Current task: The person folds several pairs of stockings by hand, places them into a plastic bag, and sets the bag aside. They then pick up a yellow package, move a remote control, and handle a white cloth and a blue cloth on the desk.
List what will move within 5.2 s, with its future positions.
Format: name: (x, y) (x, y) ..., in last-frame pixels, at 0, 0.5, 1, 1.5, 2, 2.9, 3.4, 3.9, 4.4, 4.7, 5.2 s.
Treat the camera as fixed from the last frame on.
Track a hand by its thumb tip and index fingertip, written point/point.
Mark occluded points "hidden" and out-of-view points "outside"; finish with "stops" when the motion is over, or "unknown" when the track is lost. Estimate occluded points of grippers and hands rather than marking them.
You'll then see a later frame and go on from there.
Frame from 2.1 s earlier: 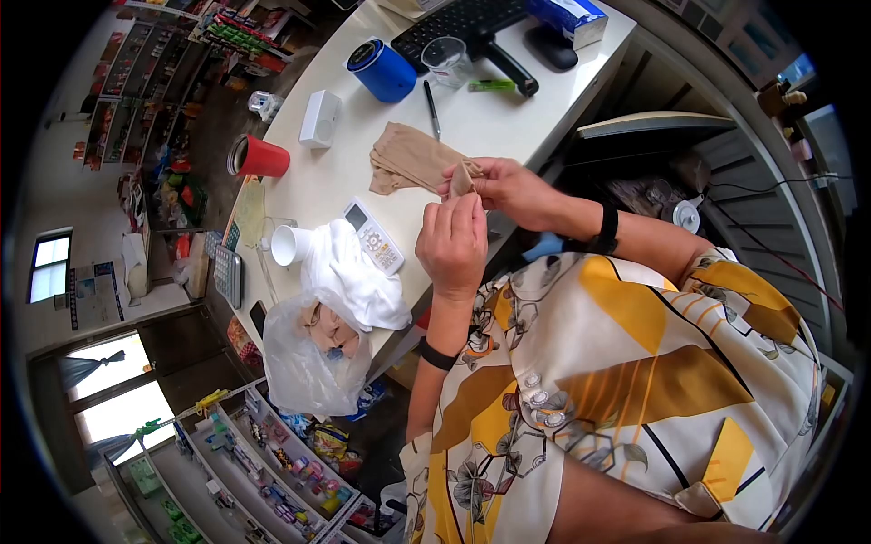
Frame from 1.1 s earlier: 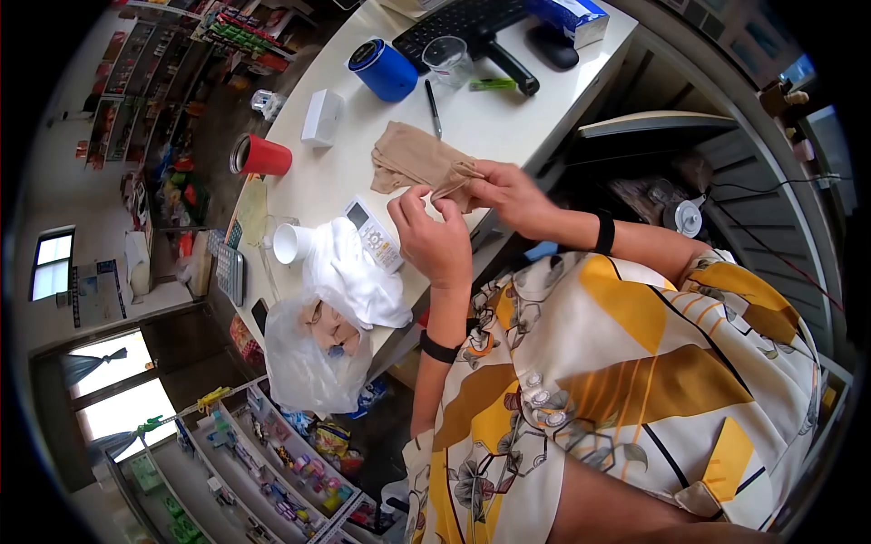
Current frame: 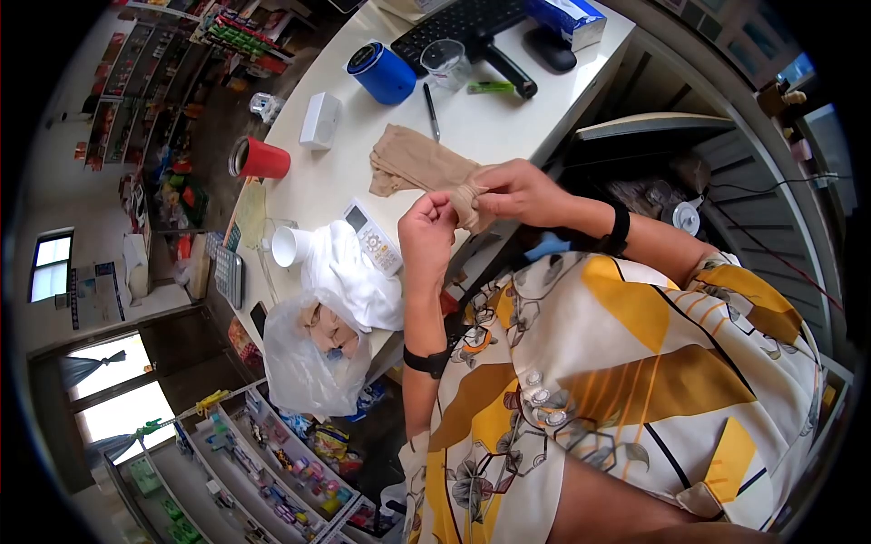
beige stocking pair: (465, 205) (448, 162) (414, 189) (392, 223) (308, 335) hidden hidden hidden hidden hidden hidden
beige stocking pair: (419, 159) (419, 159) (419, 159) (419, 159) (419, 159) (433, 165) (431, 166) (424, 164) (449, 179) stops
left hand: (453, 200)/(455, 195) (454, 189)/(448, 181) (403, 214)/(408, 229) (403, 226)/(382, 211) (312, 341)/(293, 339) (478, 202)/(474, 189) (452, 191)/(452, 186) (465, 195)/(455, 184) (481, 226)/(480, 219) (457, 196)/(448, 190) (455, 199)/(440, 188)
right hand: (476, 203)/(468, 209) (451, 153)/(439, 158) (436, 172)/(441, 182) (409, 211)/(404, 222) (448, 216)/(436, 213) (495, 161)/(486, 161) (486, 165)/(476, 157) (470, 180)/(469, 174) (511, 214)/(504, 209) (489, 194)/(477, 179) (489, 205)/(481, 199)

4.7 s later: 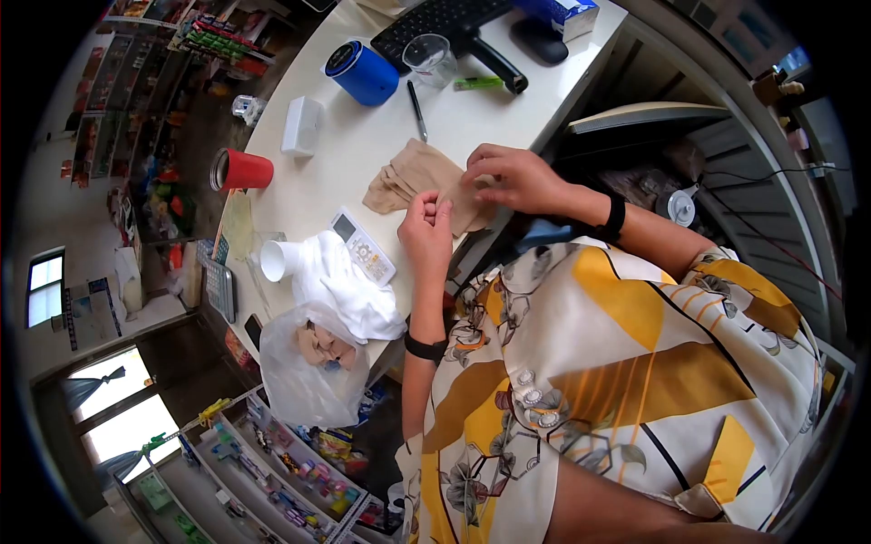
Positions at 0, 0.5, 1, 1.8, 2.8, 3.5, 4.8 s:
beige stocking pair: (438, 180) (436, 179) (426, 171) (426, 196) (423, 204) (420, 214) (427, 187)
left hand: (448, 201)/(438, 195) (446, 206)/(429, 194) (432, 191)/(420, 184) (448, 233)/(442, 225) (436, 238)/(423, 226) (434, 234)/(421, 225) (426, 219)/(422, 211)
right hand: (482, 199)/(469, 184) (482, 210)/(473, 204) (467, 188)/(456, 182) (472, 211)/(460, 208) (453, 205)/(444, 201) (439, 216)/(427, 215) (416, 185)/(394, 190)

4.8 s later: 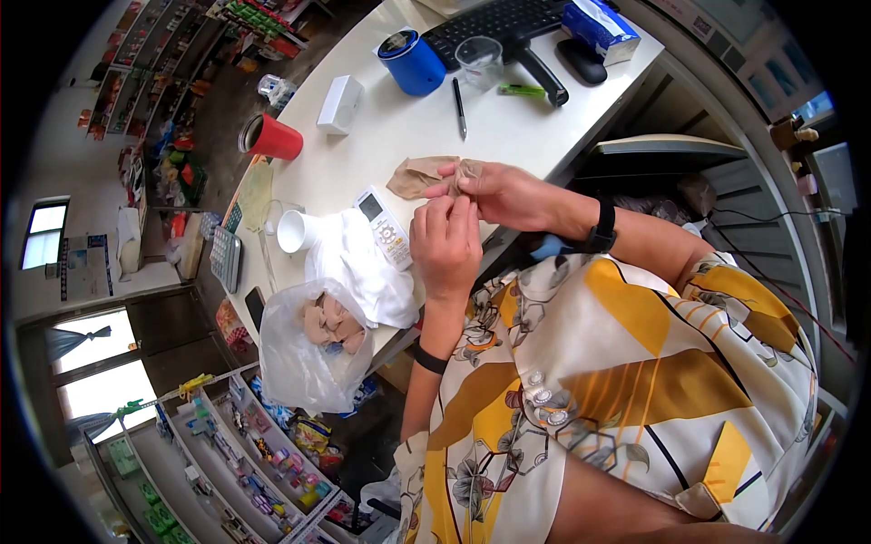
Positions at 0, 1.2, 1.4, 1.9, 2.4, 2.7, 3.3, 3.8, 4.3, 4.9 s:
beige stocking pair: (465, 178) (468, 201) (460, 207) (461, 216) (452, 191) (449, 182) (454, 188) (446, 164) (418, 238) (317, 323)
left hand: (465, 205)/(463, 196) (453, 202)/(453, 201) (440, 205)/(439, 205) (449, 196)/(446, 198) (424, 194)/(436, 195) (453, 203)/(439, 195) (456, 215)/(445, 213) (466, 221)/(455, 219) (406, 264)/(396, 265) (347, 316)/(344, 318)
right hand: (461, 170)/(437, 173) (465, 195)/(457, 191) (463, 194)/(456, 185) (463, 220)/(458, 219) (460, 178)/(446, 177) (459, 172)/(441, 170) (459, 171)/(438, 172) (465, 158)/(446, 159) (450, 237)/(441, 245) (489, 188)/(481, 192)

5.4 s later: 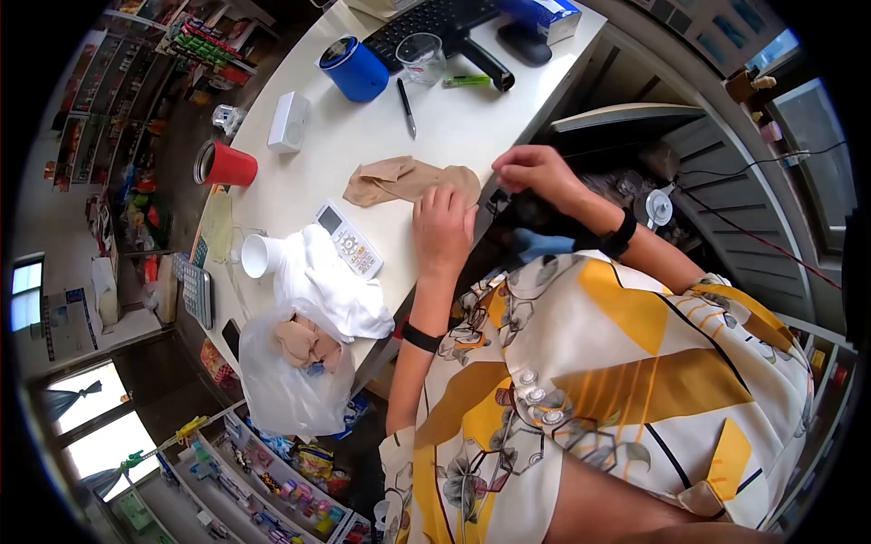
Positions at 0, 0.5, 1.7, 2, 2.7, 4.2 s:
beige stocking pair: (407, 181) (341, 182) (417, 181) (425, 185) (424, 183) (412, 176)
left hand: (475, 205)/(466, 192) (281, 163)/(294, 165) (384, 173)/(381, 171) (373, 149)/(367, 148) (372, 151)/(365, 148) (468, 233)/(452, 217)
right hand: (502, 170)/(495, 168) (478, 148)/(467, 151) (477, 177)/(467, 177) (480, 178)/(468, 173) (477, 172)/(467, 171) (485, 199)/(472, 186)

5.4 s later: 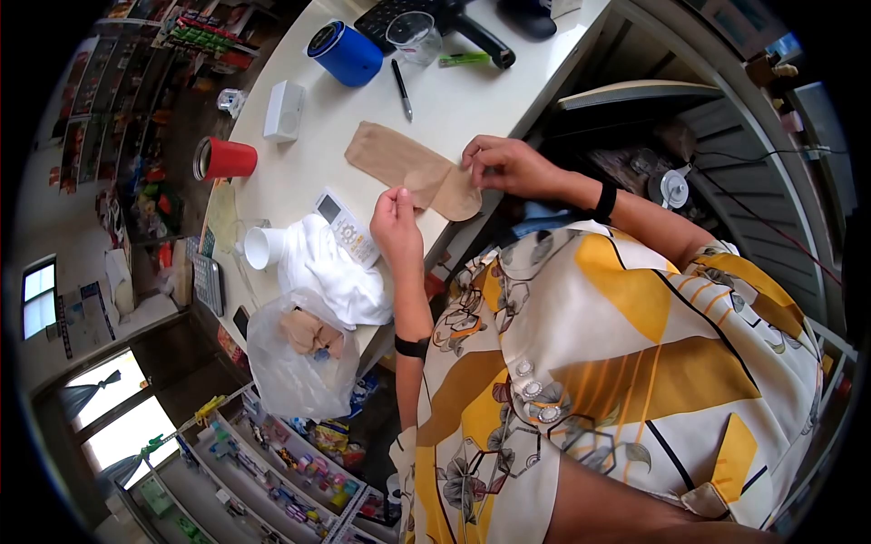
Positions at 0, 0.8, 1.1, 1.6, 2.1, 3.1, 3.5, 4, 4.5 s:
left hand: (402, 189)/(408, 193) (405, 190)/(409, 181) (405, 190)/(408, 182) (404, 193)/(408, 184) (448, 199)/(422, 184) (415, 178)/(415, 170) (414, 183)/(413, 169) (432, 190)/(411, 170) (430, 200)/(413, 183)
right hand: (482, 187)/(485, 181) (492, 186)/(493, 184) (485, 190)/(466, 184) (463, 177)/(461, 174) (445, 153)/(455, 166) (445, 149)/(454, 164) (452, 160)/(453, 166) (461, 169)/(457, 169) (468, 173)/(468, 175)

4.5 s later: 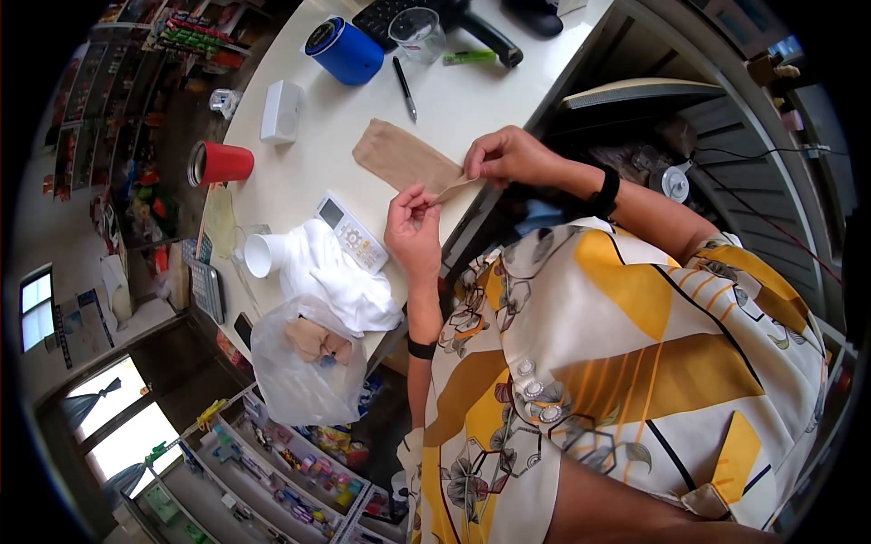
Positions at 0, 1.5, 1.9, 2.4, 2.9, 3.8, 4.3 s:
beige stocking pair: (411, 162) (408, 166) (404, 166) (404, 166) (410, 178) (402, 176) (412, 180)
left hand: (438, 203)/(419, 186) (424, 205)/(422, 210) (414, 206)/(411, 213) (417, 194)/(411, 196) (449, 231)/(442, 224) (436, 219)/(430, 214) (423, 211)/(414, 204)
right hand: (476, 175)/(476, 178) (450, 172)/(459, 166) (444, 174)/(447, 162) (450, 167)/(444, 156) (483, 214)/(467, 208) (464, 197)/(451, 191) (463, 182)/(450, 170)

